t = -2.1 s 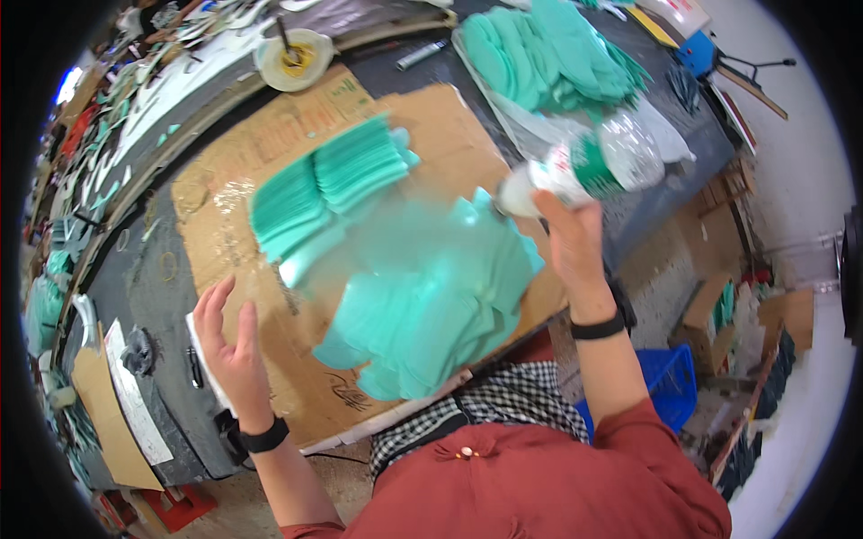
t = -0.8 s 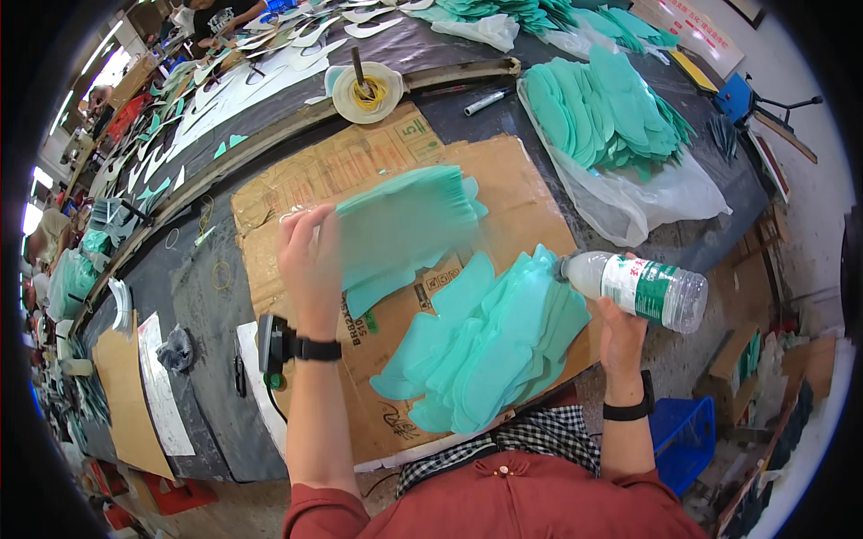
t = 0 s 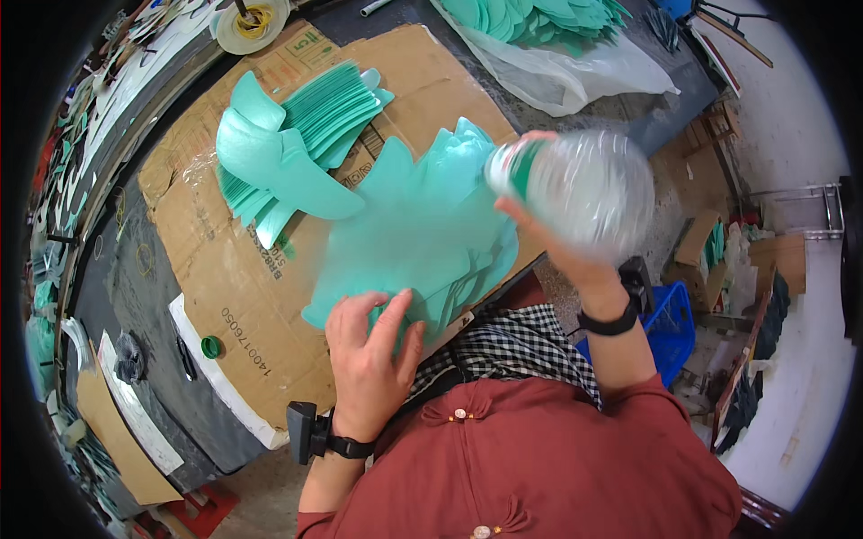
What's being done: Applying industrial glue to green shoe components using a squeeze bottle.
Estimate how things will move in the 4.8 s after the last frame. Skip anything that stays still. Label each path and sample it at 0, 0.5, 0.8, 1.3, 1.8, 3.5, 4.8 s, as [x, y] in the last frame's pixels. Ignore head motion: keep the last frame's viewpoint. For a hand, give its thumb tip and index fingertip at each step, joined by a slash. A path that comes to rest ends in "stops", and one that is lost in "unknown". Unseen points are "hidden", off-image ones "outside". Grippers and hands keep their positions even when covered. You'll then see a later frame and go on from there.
clear plastic glue bottle with green label: [569, 189] [608, 159] [571, 183] [593, 187] [601, 197] [600, 221] [530, 348]
left hand: [414, 329]/[406, 296] [391, 328]/[396, 298] [373, 333]/[363, 299] [348, 334]/[342, 312] [365, 327]/[366, 308] [357, 325]/[363, 308] [360, 330]/[374, 311]
right hand: [488, 226]/[517, 151] [537, 189]/[556, 157] [485, 239]/[510, 180] [503, 240]/[527, 187] [534, 225]/[550, 194] [519, 250]/[548, 203] [478, 327]/[483, 262]

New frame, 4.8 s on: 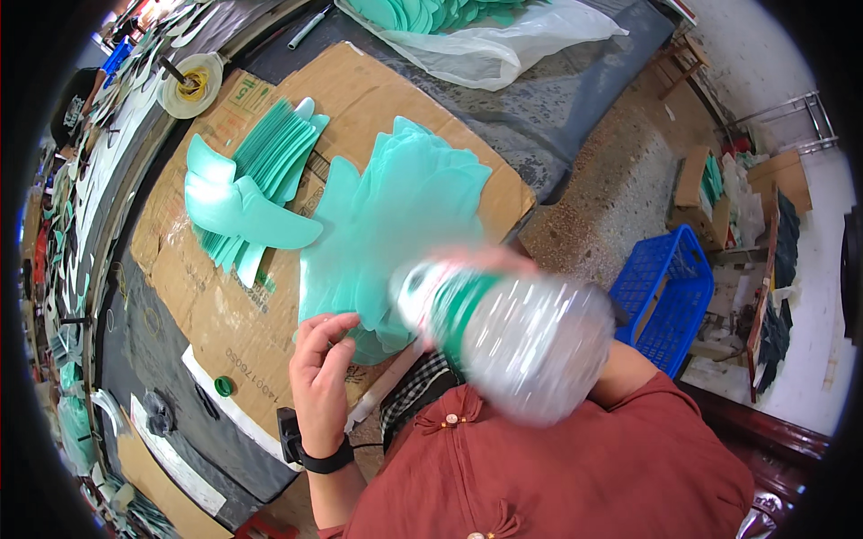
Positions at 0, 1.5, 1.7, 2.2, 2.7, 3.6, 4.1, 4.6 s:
clear plastic glue bottle with green label: [502, 330] [579, 149] [502, 274] [412, 167] [404, 75] [476, 189] [485, 91] [470, 90]
green wing-shaped shoe piece: [384, 236] [389, 245] [396, 266] stops
left hand: [345, 343]/[355, 323] [412, 362]/[412, 354] [414, 374]/[418, 365] [392, 363]/[398, 345] [391, 352]/[393, 331] [372, 365]/[362, 354] [387, 377]/[383, 356] [392, 385]/[394, 366]
right hand: [445, 320]/[433, 254] [533, 178]/[558, 106] [440, 300]/[429, 205] [389, 238]/[376, 173] [387, 172]/[385, 112] [411, 270]/[398, 218] [460, 129]/[473, 46] [564, 49]/[455, 38]

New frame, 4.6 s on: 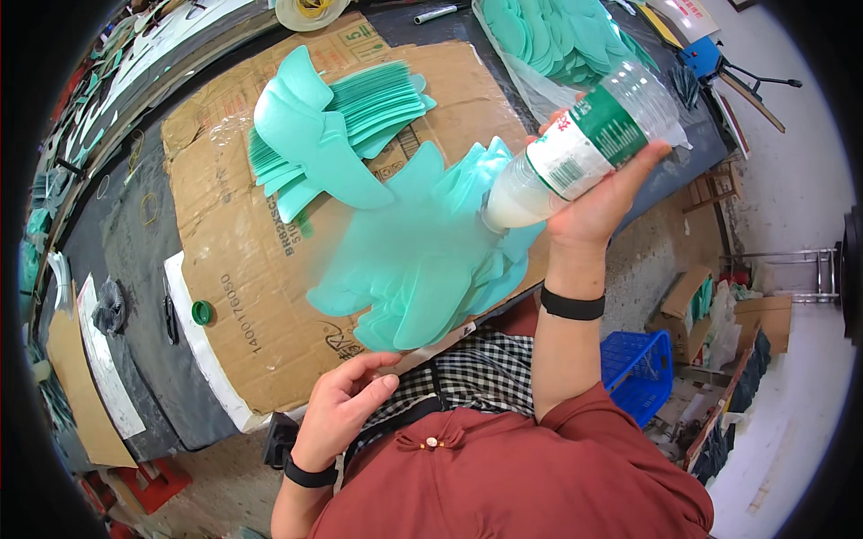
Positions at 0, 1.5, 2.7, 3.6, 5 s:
clear plastic glue bottle with green label: [583, 148] [547, 94] [515, 305] [416, 387] [583, 133]
left hand: [392, 379]/[394, 360] [398, 380]/[399, 359] [390, 374]/[401, 346] [372, 371]/[377, 344] [330, 192]/[330, 206]
right hand: [670, 156]/[590, 100] [622, 114]/[548, 64] [518, 289]/[460, 215] [478, 393]/[386, 286] [643, 175]/[561, 108]

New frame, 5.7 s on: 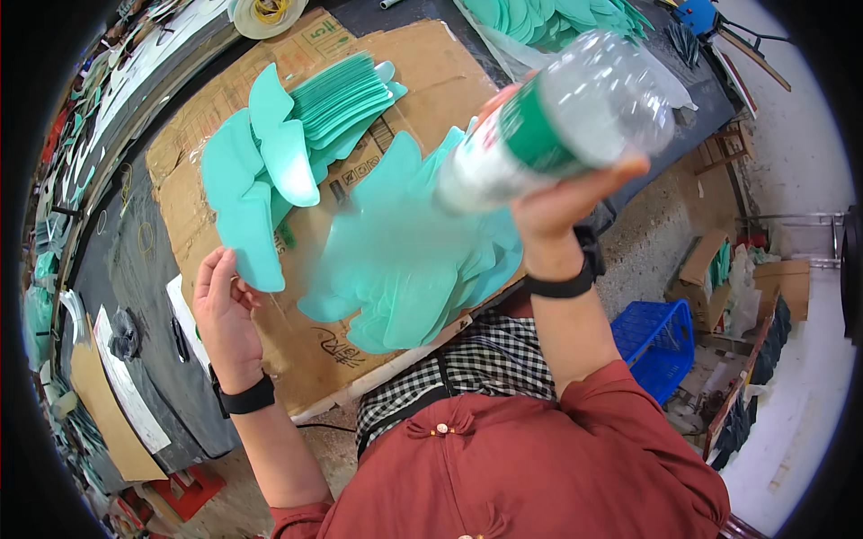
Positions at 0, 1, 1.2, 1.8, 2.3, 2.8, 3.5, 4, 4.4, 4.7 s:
clear plastic glue bottle with green label: [553, 128] [543, 193] [544, 103] [518, 72] [417, 283] [346, 470] [530, 81] [386, 442] [518, 260] [361, 470]
green wing-shaped shoe piece: [240, 202] [286, 247] stops
left hand: [222, 253]/[228, 250] [386, 304]/[368, 301] [382, 316]/[367, 319] [386, 339]/[369, 321] [356, 344]/[351, 313] [313, 376]/[307, 325] [366, 367]/[355, 327] [302, 366]/[291, 326] [279, 374]/[267, 336] [295, 370]/[285, 330]
right hand: [642, 152]/[540, 81] [577, 156]/[496, 121] [601, 143]/[529, 79] [586, 88]/[504, 42] [469, 355]/[380, 204] [403, 484]/[313, 394] [576, 93]/[534, 38] [433, 483]/[339, 384] [518, 336]/[459, 179] [429, 489]/[333, 402]

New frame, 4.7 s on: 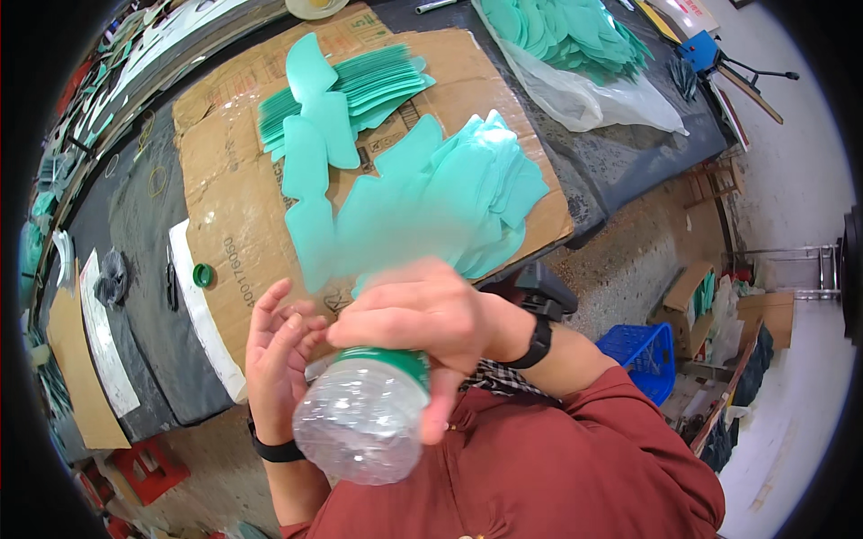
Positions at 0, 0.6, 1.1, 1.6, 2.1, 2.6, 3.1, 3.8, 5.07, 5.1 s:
clear plastic glue bottle with green label: [364, 408] [569, 92] [359, 405] [577, 120] [596, 144] [641, 164] [571, 98] [588, 117] [540, 171] [542, 151]
green wing-shaped shoe piece: [452, 213] [452, 213] [452, 213] [452, 213] [449, 229] [439, 229] stops
left hand: [294, 321]/[288, 283] [361, 317]/[368, 295] [329, 305]/[341, 286] [369, 309]/[378, 293] [397, 297]/[398, 284] [384, 277]/[392, 260] [430, 294]/[438, 268] [433, 300]/[437, 271] [330, 326]/[332, 309] [329, 325]/[330, 309]
right hand: [434, 443]/[348, 322] [638, 101]/[574, 53] [438, 458]/[334, 339] [646, 157]/[555, 88] [669, 164]/[602, 107] [716, 214]/[662, 128] [624, 138]/[558, 84] [655, 146]/[586, 88] [522, 236]/[468, 141] [516, 224]/[462, 138]

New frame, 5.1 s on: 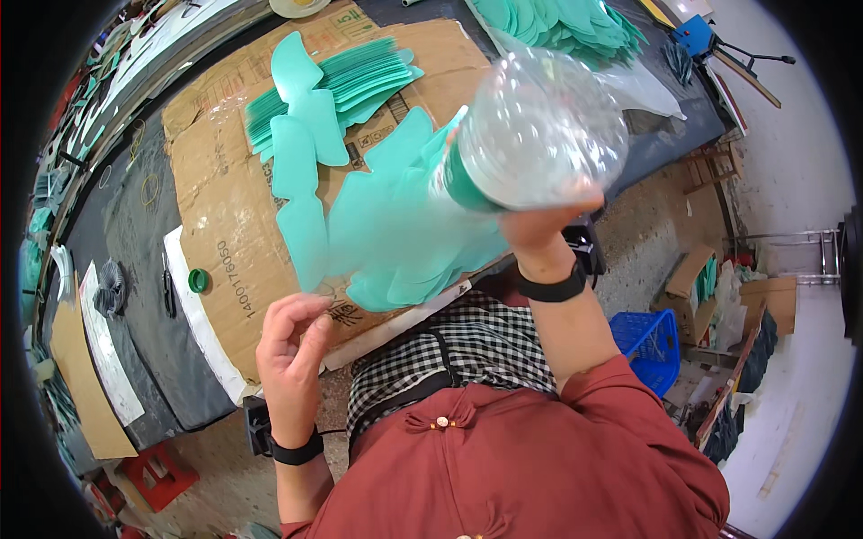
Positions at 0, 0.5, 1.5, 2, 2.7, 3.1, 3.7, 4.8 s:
clear plastic glue bottle with green label: [533, 137] [578, 190] [591, 184] [532, 100] [568, 89] [552, 212] [494, 284] [540, 62]
green wing-shaped shoe piece: [298, 198] [298, 198] [298, 198] [298, 198] [298, 201] [298, 201] [267, 198] [441, 214]
left hand: [324, 325]/[325, 309] [324, 312]/[325, 298] [316, 297]/[318, 284] [299, 303]/[297, 285] [318, 294]/[281, 264] [299, 244]/[266, 219] [262, 240]/[250, 226] [406, 301]/[401, 258]
right hand: [507, 216]/[449, 128] [580, 197]/[523, 136] [659, 225]/[557, 129] [584, 160]/[503, 80] [646, 99]/[586, 59] [578, 203]/[499, 150] [561, 264]/[464, 154] [550, 100]/[517, 57]

